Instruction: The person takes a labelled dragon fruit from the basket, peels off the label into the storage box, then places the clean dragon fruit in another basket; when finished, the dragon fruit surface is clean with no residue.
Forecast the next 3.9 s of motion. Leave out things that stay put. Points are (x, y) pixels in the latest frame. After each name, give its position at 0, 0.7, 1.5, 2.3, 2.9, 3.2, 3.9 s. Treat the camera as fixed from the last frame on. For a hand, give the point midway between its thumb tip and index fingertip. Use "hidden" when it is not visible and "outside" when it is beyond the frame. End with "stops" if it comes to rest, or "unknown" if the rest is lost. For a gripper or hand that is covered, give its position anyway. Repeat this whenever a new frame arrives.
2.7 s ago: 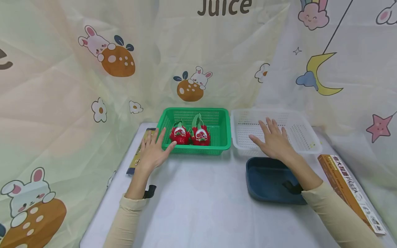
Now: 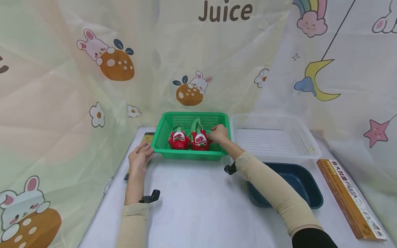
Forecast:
red dragon fruit: (200, 141) (201, 140) (204, 135) (210, 135) (214, 147) (216, 154) (216, 173)
round red and white fruit label: (200, 140) (202, 140) (207, 133) (213, 135) (219, 147) (222, 156) (222, 176)
right hand: (211, 134) (214, 132) (218, 125) (225, 124) (232, 135) (234, 143) (233, 164)

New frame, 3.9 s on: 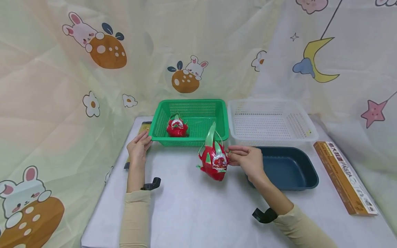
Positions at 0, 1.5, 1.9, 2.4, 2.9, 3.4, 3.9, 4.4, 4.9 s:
red dragon fruit: (214, 160) (210, 177) (209, 176) stops
round red and white fruit label: (220, 163) (212, 176) (212, 175) (212, 175) (212, 175) (212, 175) (212, 175) (208, 178) (210, 177)
left hand: (148, 134) (148, 133) (148, 133) (147, 134) (165, 135) (188, 145) (199, 151) (201, 153) (202, 153)
right hand: (231, 151) (224, 167) (223, 167) (226, 165) (227, 161) (223, 162) (220, 164) (217, 168) (216, 170)

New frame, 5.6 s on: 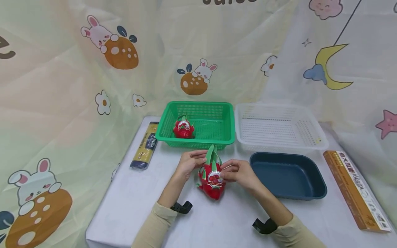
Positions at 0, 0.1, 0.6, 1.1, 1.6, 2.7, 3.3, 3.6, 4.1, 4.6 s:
round red and white fruit label: (215, 179) (215, 179) (217, 179) (218, 179) (220, 176) (243, 164) (258, 161) (264, 165) (265, 172) (262, 175)
right hand: (222, 172) (222, 173) (222, 172) (223, 172) (226, 170) (249, 157) (262, 152) (266, 153) (266, 162) (265, 166)

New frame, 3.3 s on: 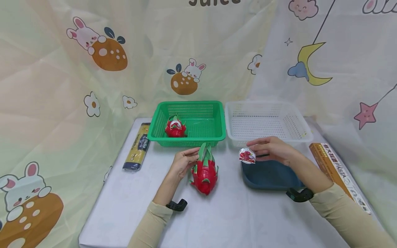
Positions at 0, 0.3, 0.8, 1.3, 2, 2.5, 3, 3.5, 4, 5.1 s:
red dragon fruit: (205, 175) (205, 175) (205, 175) (205, 175) (205, 176) (205, 176) (207, 176) (207, 176) (207, 177) (213, 179)
round red and white fruit label: (247, 156) (253, 159) (255, 166) (253, 169) stops
right hand: (251, 147) (255, 148) (256, 156) (255, 161) (257, 163) (255, 153) (239, 151) (222, 164) (220, 170) (224, 170)

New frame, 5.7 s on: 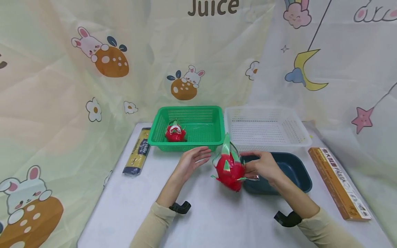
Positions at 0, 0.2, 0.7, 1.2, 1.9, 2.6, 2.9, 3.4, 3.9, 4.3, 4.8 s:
red dragon fruit: (230, 169) (237, 160) (248, 139) (252, 125) (249, 121) (245, 128) (243, 130) stops
left hand: (205, 148) (210, 148) (220, 147) (229, 146) (229, 144) (230, 142) (229, 142) (228, 142) (227, 143) (222, 146) (200, 149)
right hand: (244, 161) (251, 152) (264, 132) (267, 119) (263, 117) (256, 122) (254, 125) (252, 126) (256, 121) (242, 111) (216, 116)

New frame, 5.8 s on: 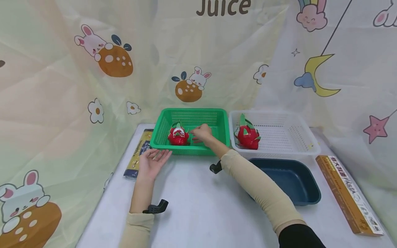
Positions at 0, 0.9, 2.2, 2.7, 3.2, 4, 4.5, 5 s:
red dragon fruit: (178, 136) (178, 136) (183, 131) (189, 127) (200, 131) (210, 150) (213, 165) (213, 177)
right hand: (192, 133) (189, 134) (195, 125) (203, 122) (215, 123) (227, 143) (230, 159) (229, 173)

